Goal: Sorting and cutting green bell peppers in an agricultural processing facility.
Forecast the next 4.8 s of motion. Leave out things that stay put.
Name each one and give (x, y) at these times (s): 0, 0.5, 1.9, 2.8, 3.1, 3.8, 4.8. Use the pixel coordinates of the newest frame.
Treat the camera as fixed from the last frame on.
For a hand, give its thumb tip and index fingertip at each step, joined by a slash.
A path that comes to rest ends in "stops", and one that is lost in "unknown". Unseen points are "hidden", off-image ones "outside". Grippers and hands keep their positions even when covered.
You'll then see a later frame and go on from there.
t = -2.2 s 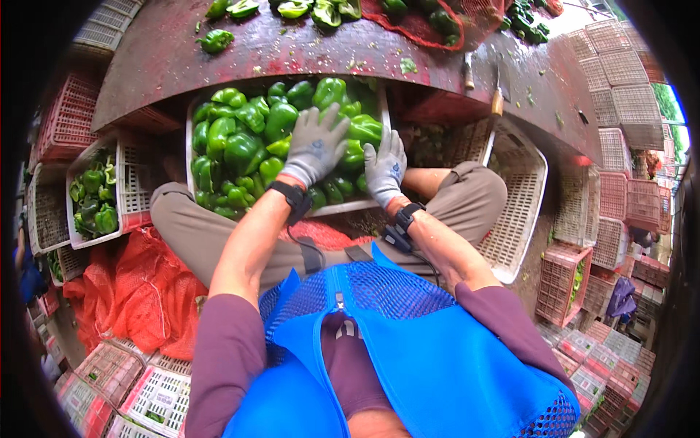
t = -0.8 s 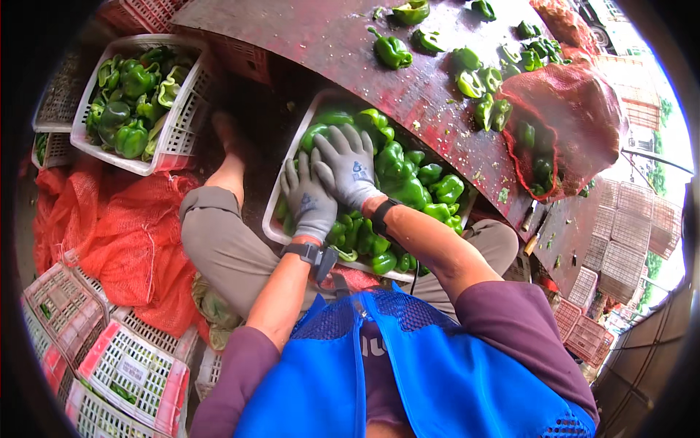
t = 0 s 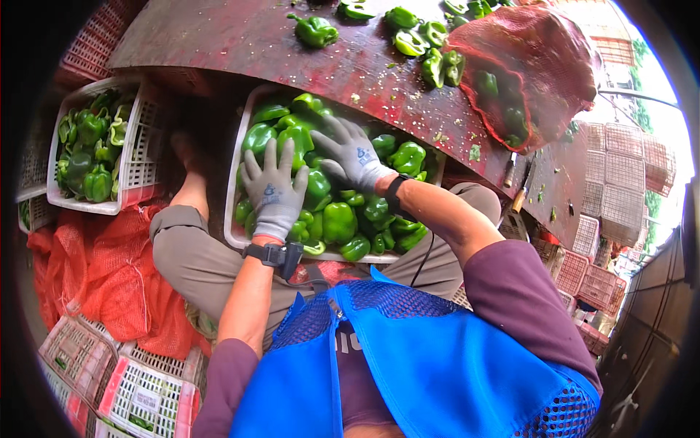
left hand: (301, 168)/(287, 139) (297, 167)/(278, 137) (306, 215)/(294, 190) (306, 211)/(293, 184) (311, 206)/(300, 176) (339, 194)/(330, 162) (270, 176)/(265, 165)
right hand: (319, 163)/(311, 131) (320, 156)/(313, 126) (295, 181)/(294, 165) (444, 187)/(458, 175) (461, 164)/(454, 167) (427, 159)/(424, 165) (318, 176)/(325, 136)

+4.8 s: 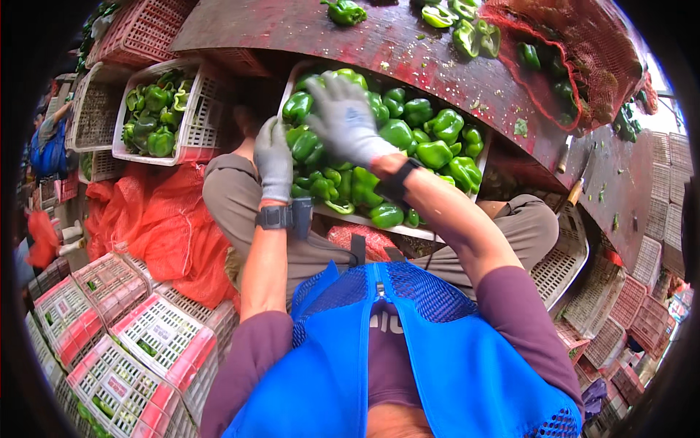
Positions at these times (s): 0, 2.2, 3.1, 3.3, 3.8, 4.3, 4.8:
cut green pepper piece: hidden (306, 141) (327, 172) (327, 167) (340, 182) (251, 143) hidden
left hand: (273, 123)/(273, 116) (292, 140)/(298, 129) (308, 139)/(317, 141) (304, 139)/(315, 136) (315, 153)/(336, 150) (273, 135)/(264, 129) (340, 126)/(315, 95)
right hand: (308, 118)/(309, 81) (314, 175)/(301, 136) (334, 193)/(342, 188) (333, 188)/(332, 171) (354, 193)/(354, 180) (467, 133)/(446, 133) (596, 217)/(592, 210)

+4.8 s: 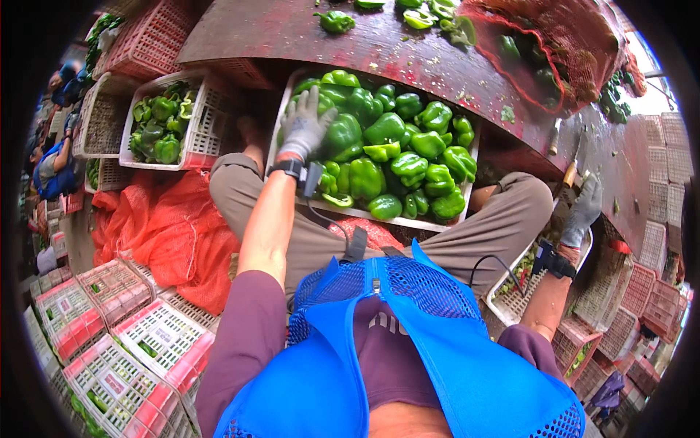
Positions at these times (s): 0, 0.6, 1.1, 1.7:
left hand: (333, 109)/(310, 84) (355, 93)/(346, 71) (268, 80)/(256, 71) (294, 78)/(293, 88)
right hand: (589, 176)/(585, 173) (574, 265)/(580, 264) (472, 135)/(466, 142) (462, 111)/(448, 111)

